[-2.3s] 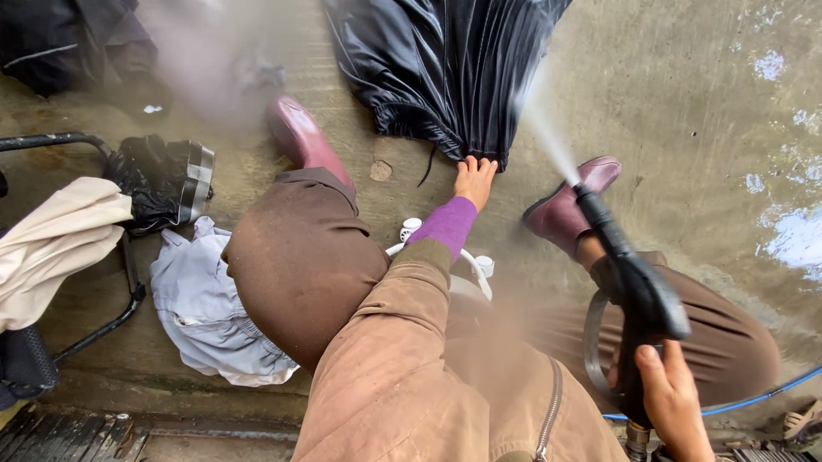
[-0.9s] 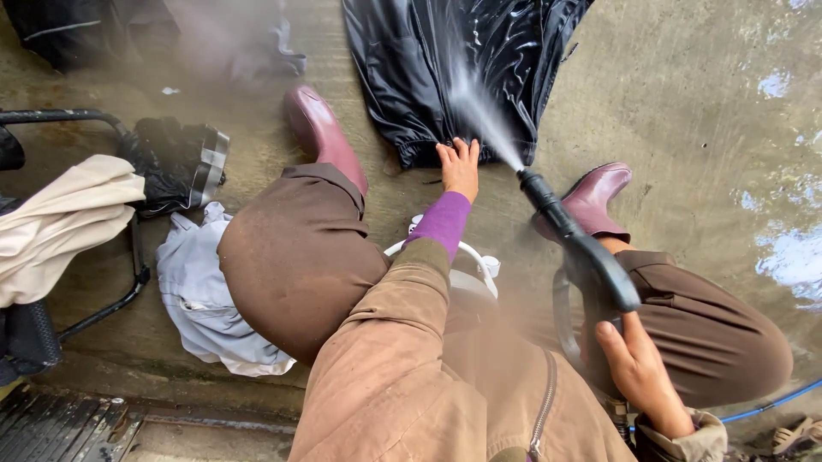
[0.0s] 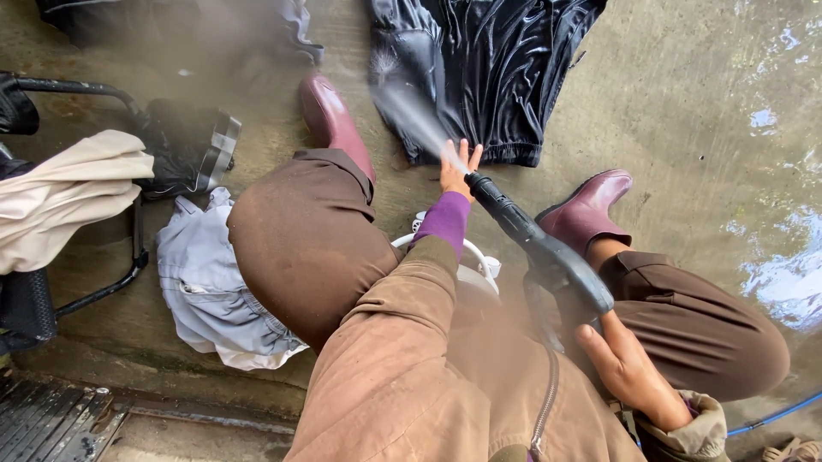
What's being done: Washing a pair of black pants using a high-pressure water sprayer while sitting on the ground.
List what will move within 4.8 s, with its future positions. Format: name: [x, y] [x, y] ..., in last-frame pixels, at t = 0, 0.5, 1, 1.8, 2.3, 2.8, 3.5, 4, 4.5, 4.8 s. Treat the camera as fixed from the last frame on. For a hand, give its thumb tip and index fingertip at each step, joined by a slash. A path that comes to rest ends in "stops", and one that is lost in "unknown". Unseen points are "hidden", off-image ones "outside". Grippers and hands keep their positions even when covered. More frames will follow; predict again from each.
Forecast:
black shorts: [478, 74] [477, 77] [468, 90] [468, 79] [471, 86] [465, 71] [466, 84] stops
black pressure washer spray gun: [552, 257] [556, 260] [615, 266] [587, 252] [555, 256] [555, 250] [626, 269] [660, 247] [632, 243] [634, 245]
left hand: [473, 178]/[480, 145] [469, 173]/[478, 151] [493, 225]/[489, 192] [496, 233]/[487, 185] [496, 231]/[481, 192] [490, 232]/[482, 189] [479, 211]/[481, 197] stops
right hand: [583, 324]/[578, 287] [588, 328]/[582, 293] [632, 335]/[632, 332] [602, 320]/[602, 285] [577, 324]/[563, 310] [580, 324]/[570, 298] [636, 315]/[618, 329] [665, 294]/[649, 292] [642, 292]/[618, 303] [642, 303]/[620, 306]

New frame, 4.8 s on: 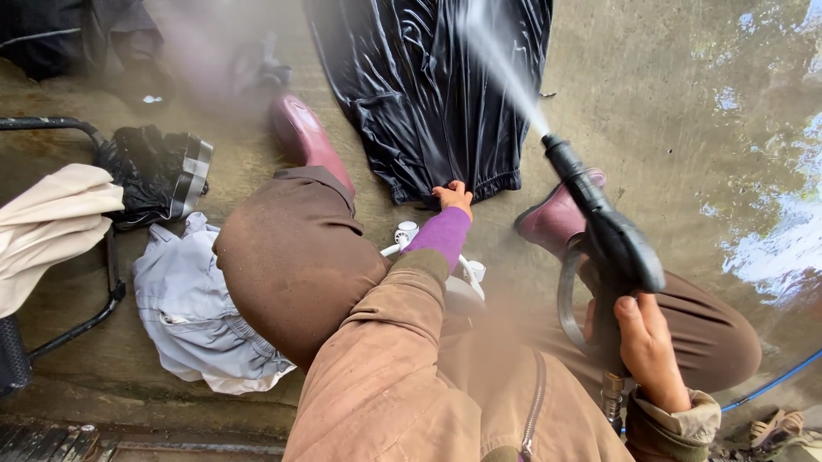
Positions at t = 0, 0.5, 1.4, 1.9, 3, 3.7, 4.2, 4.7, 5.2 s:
black shorts: [434, 90] [434, 92] [439, 92] [438, 98] [429, 95] [460, 37] [431, 59] [423, 74] [423, 78]
black pressure washer spray gun: [613, 241] [598, 256] [566, 267] [623, 285] [647, 248] [696, 269] [668, 284] [581, 274] [576, 266]
left hand: [462, 215]/[463, 197] [462, 215]/[463, 197] [461, 215]/[465, 192] [468, 190]/[470, 189] [447, 178]/[462, 172] [511, 15]/[491, 16] [428, 148]/[422, 144] [481, 182]/[474, 149] [466, 189]/[478, 174]
right hand: [624, 298]/[604, 302] [615, 315]/[599, 314] [595, 332]/[584, 321] [640, 345]/[626, 341] [651, 306]/[613, 319] [695, 327]/[659, 307] [672, 340]/[638, 330] [602, 333]/[596, 324] [593, 318]/[587, 316]

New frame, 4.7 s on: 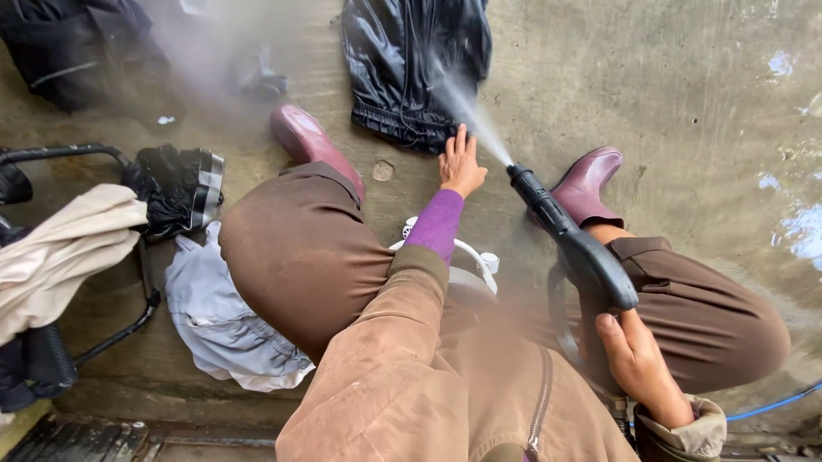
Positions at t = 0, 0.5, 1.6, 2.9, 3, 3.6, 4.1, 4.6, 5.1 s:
black shorts: [416, 67] [418, 71] [416, 69] [431, 75] [432, 75] [435, 67] [434, 32] [425, 76] [425, 77]
black pressure washer spray gun: [584, 257] [575, 248] [600, 242] [607, 243] [600, 244] [635, 232] [575, 222] [555, 232] [534, 242]
left hand: [484, 171]/[475, 137] [470, 178]/[482, 163] [463, 146]/[465, 144] [470, 167]/[465, 158] [476, 171]/[465, 160] [483, 177]/[474, 166] [456, 159]/[451, 139] [467, 190]/[465, 176] [456, 202]/[439, 169]
right hand: [607, 317]/[604, 308] [593, 301]/[590, 300] [621, 309]/[617, 305] [624, 296]/[605, 296] [622, 294]/[609, 292] [645, 287]/[624, 286] [596, 279]/[586, 263] [577, 294]/[568, 270] [552, 290]/[559, 253]

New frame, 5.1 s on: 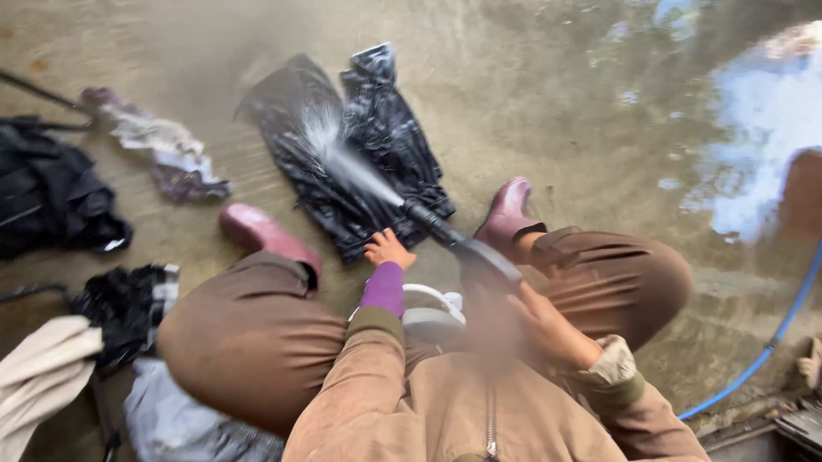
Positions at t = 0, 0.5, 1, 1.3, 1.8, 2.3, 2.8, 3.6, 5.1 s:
black shorts: [353, 157] [359, 160] [359, 165] [357, 162] [350, 165] [342, 166] [340, 164] [344, 175] [347, 169]
black pressure washer spray gun: [475, 257] [474, 267] [470, 275] [450, 266] [470, 262] [506, 252] [521, 236] [533, 228] [467, 259]
left hand: [407, 254]/[385, 229] [417, 263]/[388, 233] [417, 261]/[390, 232] [412, 258]/[387, 239] [406, 268]/[391, 250] [395, 245]/[391, 238] [415, 262]/[408, 236] [412, 269]/[406, 256] [404, 248]/[408, 244]
right hand: [501, 291]/[499, 262] [499, 294]/[490, 270] [501, 298]/[493, 276] [484, 293]/[476, 267] [495, 300]/[491, 265] [532, 286]/[525, 258] [547, 270]/[539, 251] [548, 268]/[540, 250] [505, 292]/[495, 268]

